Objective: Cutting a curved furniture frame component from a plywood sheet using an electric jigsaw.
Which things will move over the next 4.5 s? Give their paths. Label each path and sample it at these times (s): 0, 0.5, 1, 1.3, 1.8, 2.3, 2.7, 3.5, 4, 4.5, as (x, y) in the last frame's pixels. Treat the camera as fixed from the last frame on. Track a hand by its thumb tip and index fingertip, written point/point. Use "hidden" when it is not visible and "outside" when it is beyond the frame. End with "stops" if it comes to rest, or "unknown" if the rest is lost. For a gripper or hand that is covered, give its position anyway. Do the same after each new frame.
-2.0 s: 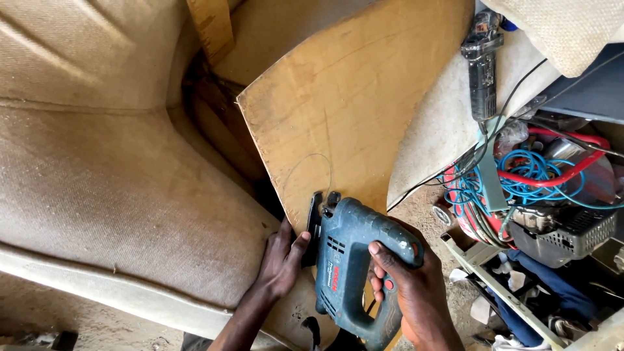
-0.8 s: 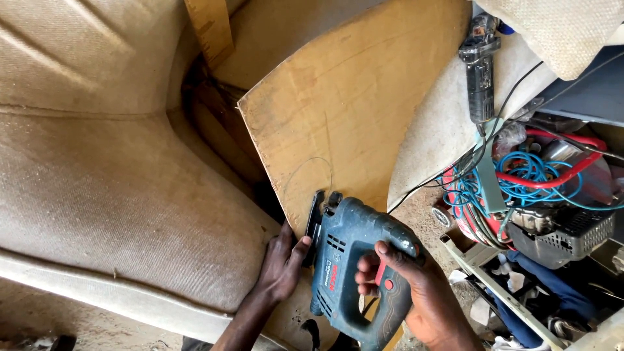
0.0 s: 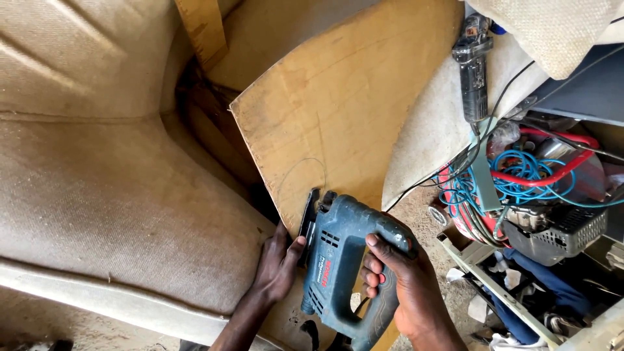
blue Bosch electric jigsaw: (351, 265) (350, 264) (349, 261) (350, 258) (351, 257) (351, 255) (350, 253) (353, 245) (357, 242) (357, 240)
left hand: (300, 235)/(301, 210) (301, 235)/(303, 212) (300, 235)/(303, 214) (300, 235)/(304, 216) (300, 235)/(305, 219) (300, 234)/(301, 210) (299, 235)/(302, 213) (296, 231)/(300, 212) (296, 226)/(305, 217) (294, 221)/(308, 216)
right hand: (367, 238)/(377, 251) (369, 234)/(380, 248) (372, 232)/(383, 243) (374, 229)/(383, 238) (374, 228)/(383, 238) (375, 227)/(385, 236) (373, 225)/(388, 240) (373, 221)/(385, 235) (375, 221)/(385, 227) (376, 220)/(385, 224)

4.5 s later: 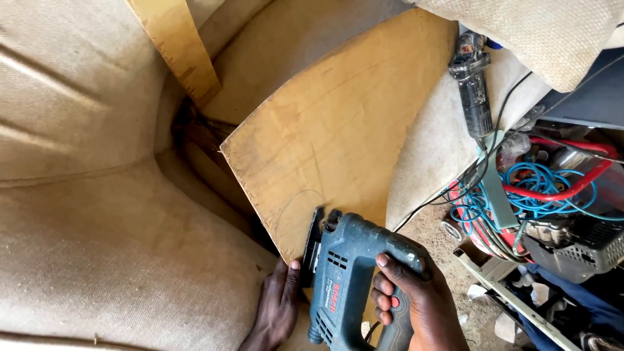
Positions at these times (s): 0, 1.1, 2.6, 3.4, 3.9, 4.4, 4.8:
blue Bosch electric jigsaw: (360, 280) (363, 275) (362, 270) (364, 266) stops
left hand: (293, 260)/(309, 251) (293, 259)/(308, 247) (292, 249)/(298, 233) (294, 245)/(301, 238) (294, 244)/(298, 229) (294, 245)/(297, 229) (294, 244)/(301, 232)
right hand: (379, 258)/(389, 261) (381, 254)/(391, 259) (374, 252)/(381, 246) (376, 246)/(381, 239) (378, 244)/(383, 239) (376, 242)/(380, 236) (377, 243)/(382, 227)

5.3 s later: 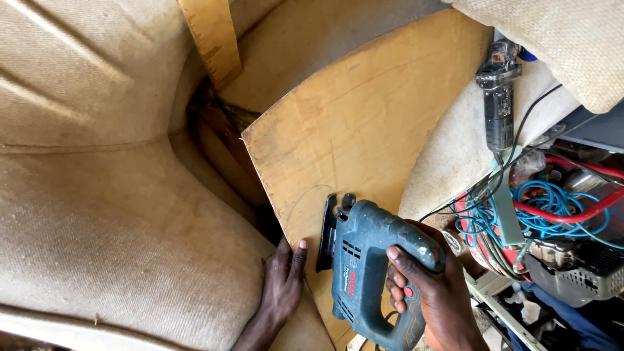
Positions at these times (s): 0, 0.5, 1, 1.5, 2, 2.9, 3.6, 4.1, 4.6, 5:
blue Bosch electric jigsaw: (376, 268) (378, 265) (379, 262) (380, 261) (381, 259) (381, 257) (381, 254) (380, 252) (379, 249) (378, 247)
right hand: (391, 249)/(395, 231) (389, 253)/(392, 224) (388, 253)/(394, 223) (388, 251)/(394, 218) (389, 249)/(396, 216) (388, 244)/(395, 214) (388, 244)/(394, 210) (385, 242)/(392, 209) (385, 240)/(392, 204) (384, 241)/(389, 205)

